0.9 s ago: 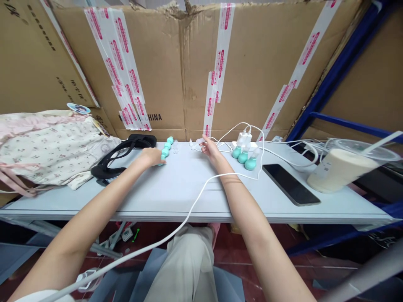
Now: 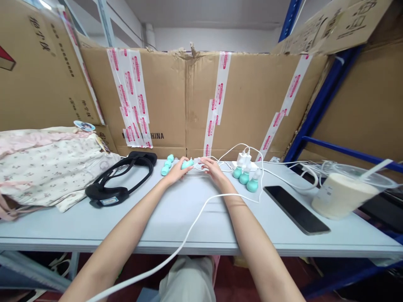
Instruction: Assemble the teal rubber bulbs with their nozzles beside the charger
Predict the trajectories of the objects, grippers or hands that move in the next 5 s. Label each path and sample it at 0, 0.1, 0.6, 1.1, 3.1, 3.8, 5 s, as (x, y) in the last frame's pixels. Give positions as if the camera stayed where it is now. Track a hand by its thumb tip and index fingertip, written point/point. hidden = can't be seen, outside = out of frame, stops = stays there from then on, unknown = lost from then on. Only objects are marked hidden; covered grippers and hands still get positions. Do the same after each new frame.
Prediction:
teal rubber bulb: (187, 164) (188, 165) (187, 166) (188, 172) (199, 169) (219, 168) (227, 173)
white pointed nozzle: (198, 164) (198, 162) (197, 165) (197, 170) (204, 159) (224, 158) hidden
left hand: (194, 167)/(191, 163) (195, 168)/(193, 165) (195, 167)/(193, 165) (196, 172)/(194, 170) (185, 157)/(188, 156) (183, 157)/(185, 156) (180, 156)/(182, 156)
right hand: (200, 158)/(199, 158) (199, 160)/(198, 159) (198, 165)/(198, 162) (196, 171)/(197, 169) (194, 171)/(199, 169) (218, 167)/(224, 165) (224, 147)/(226, 143)

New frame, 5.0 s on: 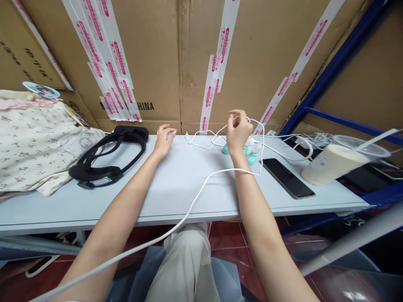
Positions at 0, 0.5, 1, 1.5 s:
left hand: (175, 132)/(177, 132) (173, 139)/(174, 136) (177, 143)/(178, 138) (187, 137)/(186, 136)
right hand: (226, 120)/(227, 116) (190, 141)/(189, 136) (191, 137)/(191, 138) (183, 138)/(181, 137)

